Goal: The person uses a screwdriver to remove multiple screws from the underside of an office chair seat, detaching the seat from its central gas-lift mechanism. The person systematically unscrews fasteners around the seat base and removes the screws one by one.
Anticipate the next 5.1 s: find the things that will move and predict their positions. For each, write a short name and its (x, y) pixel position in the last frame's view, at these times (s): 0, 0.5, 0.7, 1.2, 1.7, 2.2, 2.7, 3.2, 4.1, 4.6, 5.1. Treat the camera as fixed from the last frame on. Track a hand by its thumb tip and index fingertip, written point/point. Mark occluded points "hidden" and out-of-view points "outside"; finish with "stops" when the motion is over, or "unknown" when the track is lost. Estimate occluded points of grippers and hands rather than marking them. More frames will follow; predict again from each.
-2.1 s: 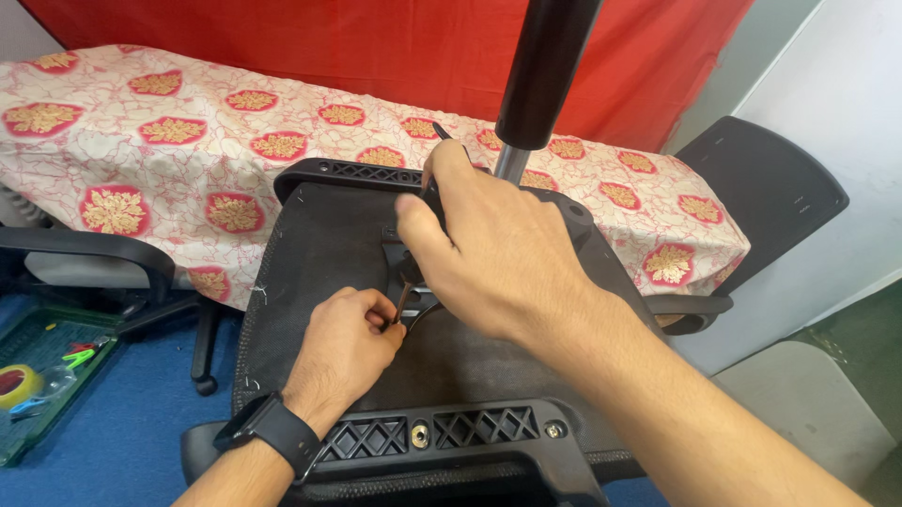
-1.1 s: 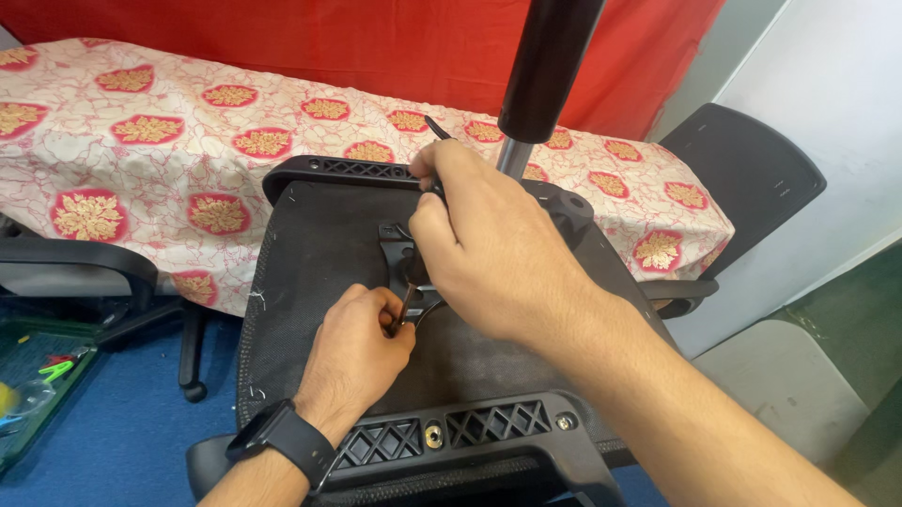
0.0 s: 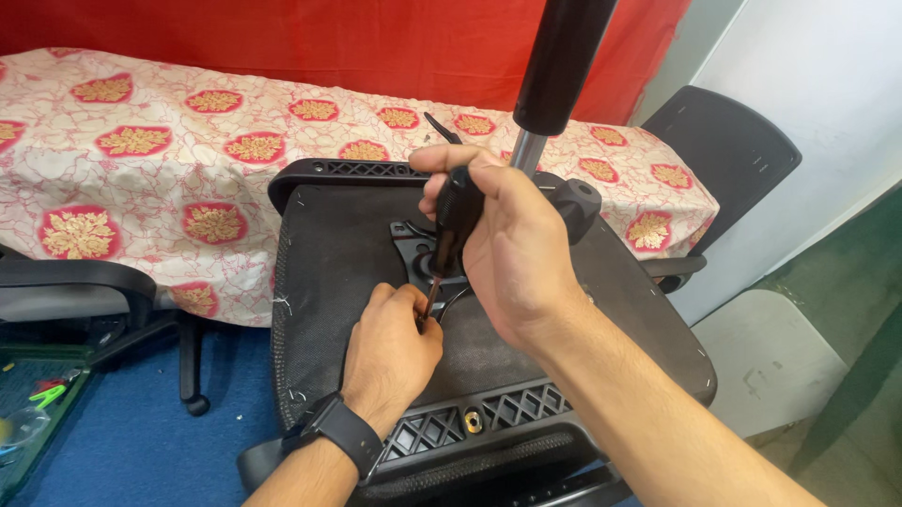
black-handled screwdriver: (450, 237) (443, 236) (438, 231) (458, 219) (481, 231) (503, 237) (477, 237) (457, 247) (475, 244) (472, 249) (468, 247)
right hand: (476, 161)/(430, 164) (461, 160)/(417, 161) (449, 158)/(415, 167) (473, 151)/(422, 168) (498, 163)/(449, 181) (523, 159)/(472, 184) (482, 172)/(481, 190) (471, 183)/(452, 190) (514, 166)/(461, 177) (479, 170)/(480, 180) (473, 177)/(482, 183)

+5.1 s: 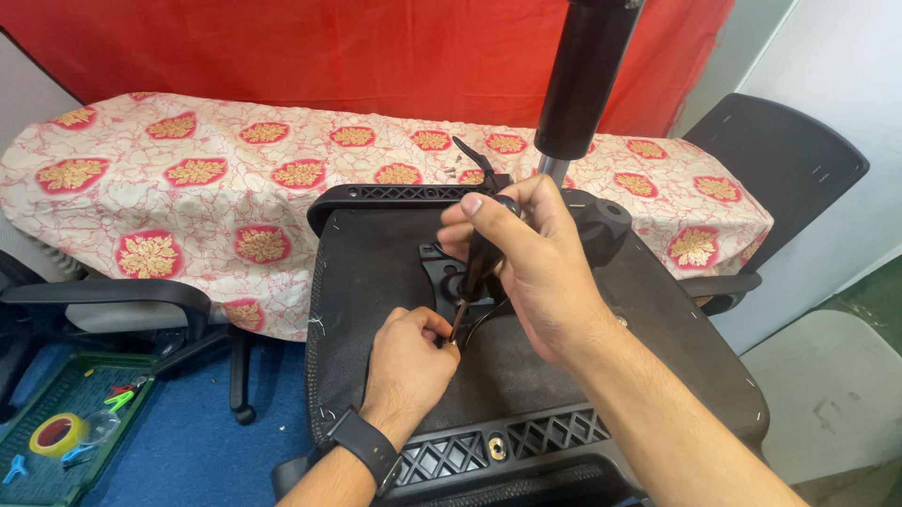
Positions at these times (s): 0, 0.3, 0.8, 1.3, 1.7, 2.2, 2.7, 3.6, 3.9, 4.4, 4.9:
black-handled screwdriver: (478, 266) (471, 258) (472, 264) (468, 264) (462, 262) (465, 275) (467, 282) (479, 274) (476, 274) stops
right hand: (481, 197)/(491, 202) (495, 190)/(450, 204) (476, 186)/(471, 195) (460, 196)/(478, 201) (472, 198)/(440, 205) (440, 211)/(482, 224) (455, 208)/(477, 202) (456, 239)/(497, 243) (474, 218)/(479, 206) (472, 229)/(468, 217) (462, 209)/(465, 203)

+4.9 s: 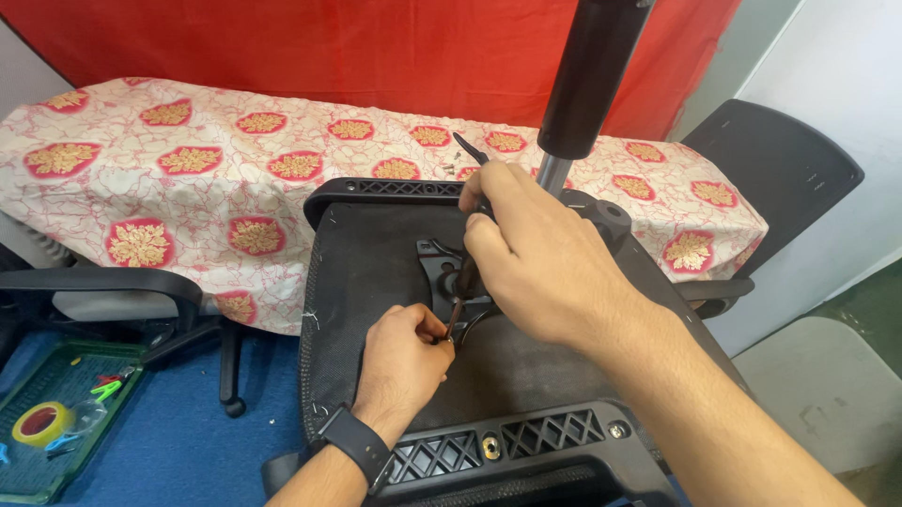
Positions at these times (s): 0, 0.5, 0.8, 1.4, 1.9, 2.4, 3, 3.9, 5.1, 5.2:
right hand: (460, 207)/(464, 202) (451, 205)/(473, 195) (464, 197)/(491, 214) (458, 192)/(465, 195) (469, 217)/(483, 214) (474, 217)/(495, 206) (463, 221)/(493, 215) (482, 228)/(491, 211) (454, 222)/(513, 230) (463, 224)/(519, 232)

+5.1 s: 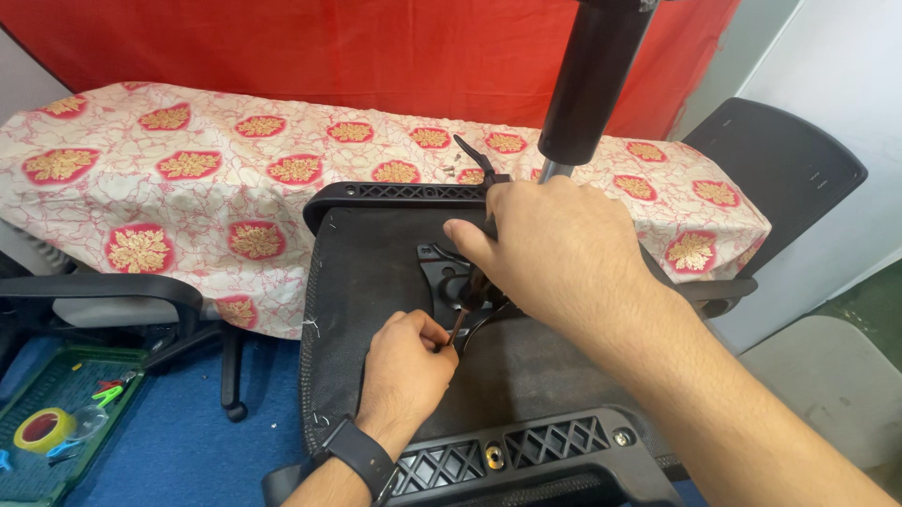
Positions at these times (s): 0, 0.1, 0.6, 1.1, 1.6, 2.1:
right hand: (456, 229)/(515, 236) (465, 231)/(521, 238) (465, 244)/(503, 238) (469, 245)/(476, 225) (451, 235)/(504, 235) (453, 235)/(474, 232)

